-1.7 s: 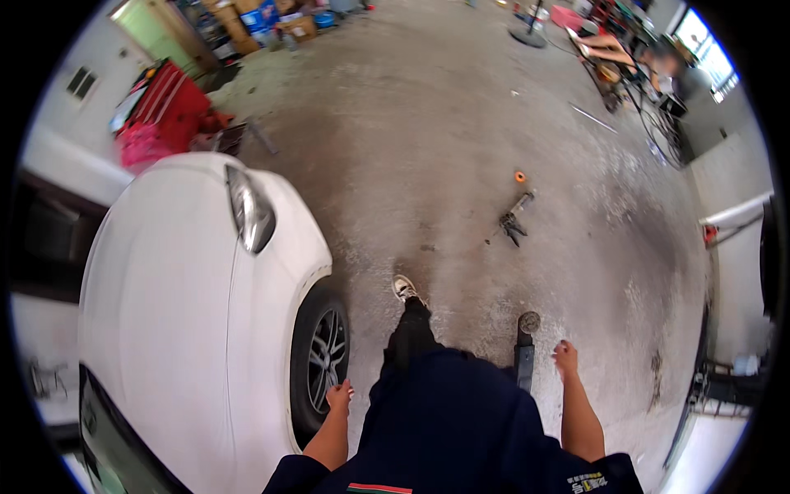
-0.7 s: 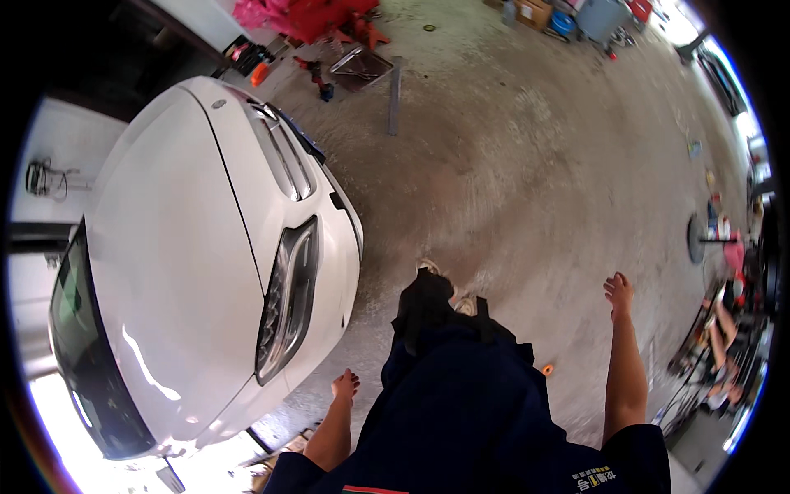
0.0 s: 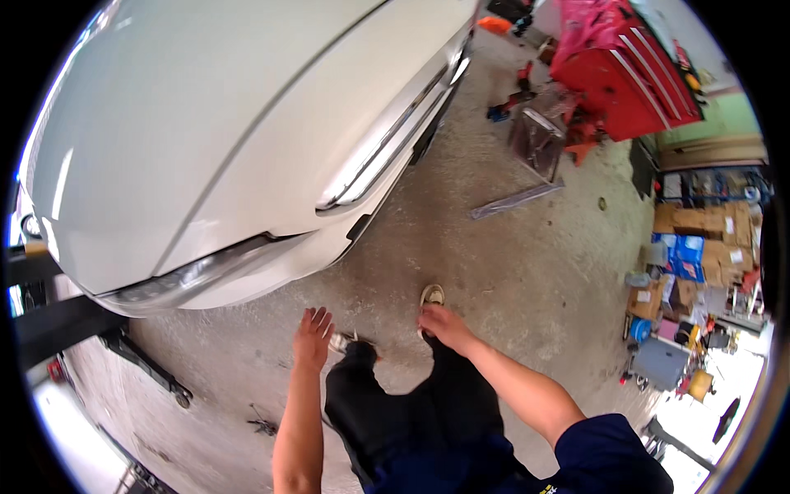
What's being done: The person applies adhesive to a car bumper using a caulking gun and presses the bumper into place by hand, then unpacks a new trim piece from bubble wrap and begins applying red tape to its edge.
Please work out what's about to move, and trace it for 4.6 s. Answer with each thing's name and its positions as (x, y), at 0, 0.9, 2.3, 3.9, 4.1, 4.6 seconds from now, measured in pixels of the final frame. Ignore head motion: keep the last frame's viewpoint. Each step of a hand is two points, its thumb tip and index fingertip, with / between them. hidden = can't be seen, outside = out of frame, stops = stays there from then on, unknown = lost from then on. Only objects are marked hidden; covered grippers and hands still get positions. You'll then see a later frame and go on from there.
left hand: (304, 311)/(312, 307) (318, 268)/(329, 253) (305, 273)/(319, 254) (344, 246)/(286, 275) unknown
right hand: (418, 319)/(415, 309) (354, 239)/(353, 231) (351, 241)/(337, 243) (343, 253)/(322, 245) (345, 247)/(325, 242) (343, 254)/(324, 249)

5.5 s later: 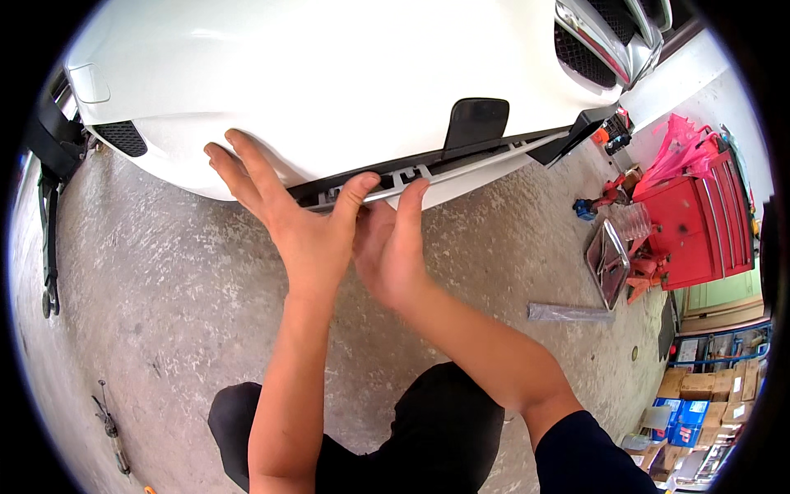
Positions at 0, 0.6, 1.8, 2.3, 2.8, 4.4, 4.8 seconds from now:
caulking gun: (115, 442) (115, 442) (115, 442) (115, 442) (115, 442) (115, 442) (128, 391)
silver lower bumper trim: (452, 180) (455, 181) (440, 196) (442, 193) (411, 193) stops
left hand: (374, 179)/(233, 138) (398, 206)/(376, 192) (372, 207)/(370, 204) (376, 212)/(371, 199) (307, 327)/(314, 290) (128, 431)/(123, 420) (148, 401)/(139, 370)
right hand: (423, 180)/(335, 185) (454, 179)/(353, 197) (479, 159)/(471, 159) (478, 160)/(469, 159) (485, 156)/(477, 155) (475, 299)/(478, 261) (365, 379)/(335, 323)

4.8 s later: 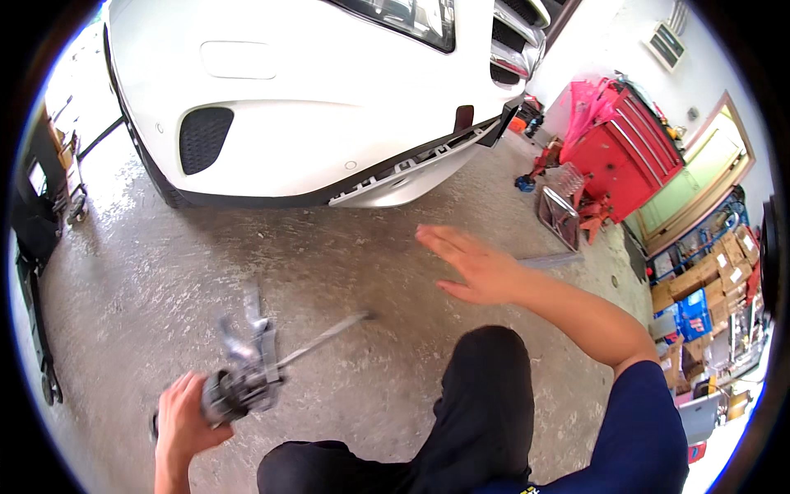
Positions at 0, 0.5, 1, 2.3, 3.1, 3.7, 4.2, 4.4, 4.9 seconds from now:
caulking gun: (212, 403) (572, 271) (583, 244) (566, 187) (561, 189) (559, 193) (558, 192) (561, 190) (565, 186)
left hand: (225, 428)/(212, 390) (568, 292)/(563, 262) (602, 248)/(586, 240) (545, 194)/(555, 167) (537, 200)/(549, 172) (539, 200)/(547, 171) (536, 200)/(548, 169) (541, 197)/(554, 165) (547, 191)/(558, 162)
right hand: (450, 283)/(427, 237) (616, 284)/(576, 254) (626, 300)/(602, 278) (634, 274)/(605, 254) (641, 263)/(599, 255) (627, 270)/(601, 263) (620, 282)/(593, 269) (614, 286)/(589, 269) (617, 282)/(589, 263)

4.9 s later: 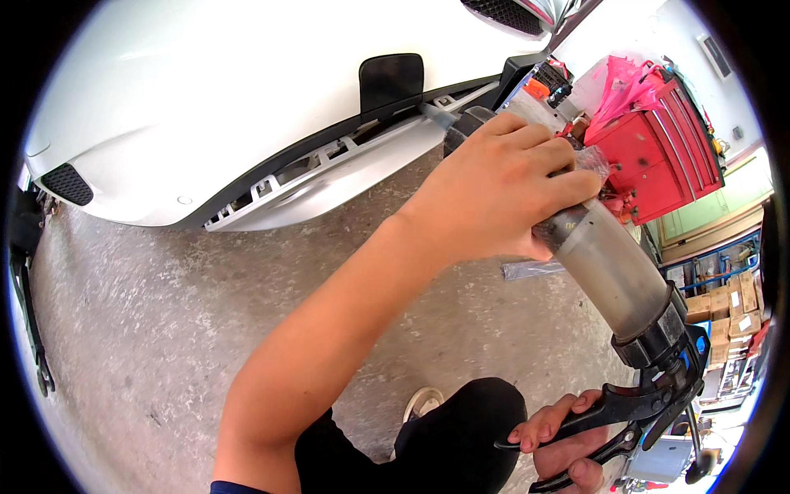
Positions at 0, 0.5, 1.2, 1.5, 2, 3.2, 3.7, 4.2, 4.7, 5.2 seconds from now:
caulking gun: (589, 241) (585, 240) (574, 249) (572, 253) (580, 261) (564, 292) (563, 305) (556, 313) (557, 313) (563, 322)
left hand: (553, 236)/(589, 191) (549, 241)/(587, 189) (534, 245)/(578, 195) (532, 247)/(576, 199) (534, 258)/(583, 210) (525, 273)/(560, 233) (528, 263)/(546, 235) (516, 282)/(546, 251) (527, 268)/(546, 247) (541, 270)/(561, 263)
right hand: (590, 474)/(577, 400) (588, 470)/(571, 406) (576, 479)/(562, 423) (579, 474)/(564, 417) (594, 482)/(582, 411) (586, 491)/(567, 435) outside/(563, 446) outside/(552, 459) outside/(554, 454) outside/(553, 450)

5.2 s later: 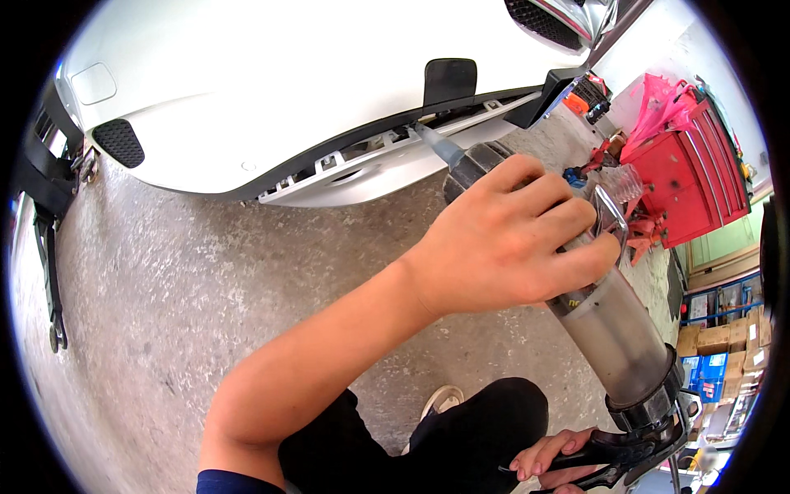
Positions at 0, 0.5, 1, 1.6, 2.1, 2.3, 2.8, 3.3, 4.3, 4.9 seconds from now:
caulking gun: (591, 305) (643, 253) (625, 230) (624, 217) (626, 213) (626, 214) (623, 210) (640, 234) (559, 289) (548, 285)
left hand: (573, 254)/(590, 246) (613, 239)/(651, 215) (595, 226)/(625, 193) (598, 211)/(623, 180) (598, 209)/(624, 175) (598, 210)/(625, 177) (601, 208)/(625, 171) (626, 220)/(648, 201) (513, 253)/(544, 227) (502, 242)/(522, 218)
right hand: outside/(573, 441) (614, 458)/(615, 398) (621, 431)/(613, 373) (626, 423)/(619, 366) (627, 412)/(623, 372) (629, 409)/(624, 372) (625, 413)/(622, 369) (607, 447)/(615, 390) (594, 488)/(586, 432) (583, 493)/(576, 438)

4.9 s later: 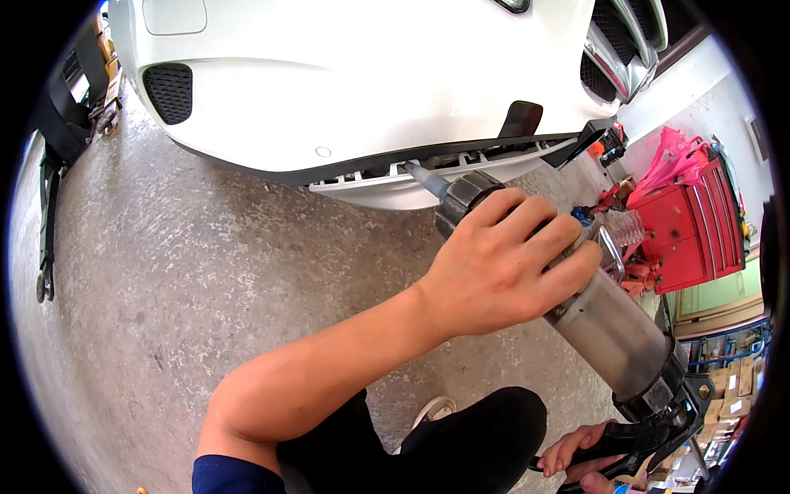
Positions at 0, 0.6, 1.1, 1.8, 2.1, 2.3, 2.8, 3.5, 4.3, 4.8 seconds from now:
caulking gun: (583, 305) (561, 328) (546, 340) (550, 340) (563, 346) (578, 352) (598, 343) (646, 302) (664, 332) (663, 298)
silver lower bumper trim: (449, 177) (449, 177) (449, 177) (449, 177) (449, 177) (449, 177) (449, 177) (449, 177) (505, 183) (499, 159)
left hand: (555, 266)/(578, 250) (552, 276)/(569, 267) (541, 292)/(557, 285) (551, 293)/(569, 296) (561, 298)/(578, 301) (579, 308)/(593, 309) (601, 308)/(616, 303) (620, 298)/(646, 259) (491, 209)/(486, 192) (598, 231)/(602, 245)
right hand: (591, 485)/(586, 437) (567, 488)/(570, 438) (539, 471)/(544, 422) (533, 472)/(539, 425) (541, 473)/(549, 425) (547, 475)/(555, 429) (556, 490)/(568, 445) (635, 462)/(635, 413) unknown

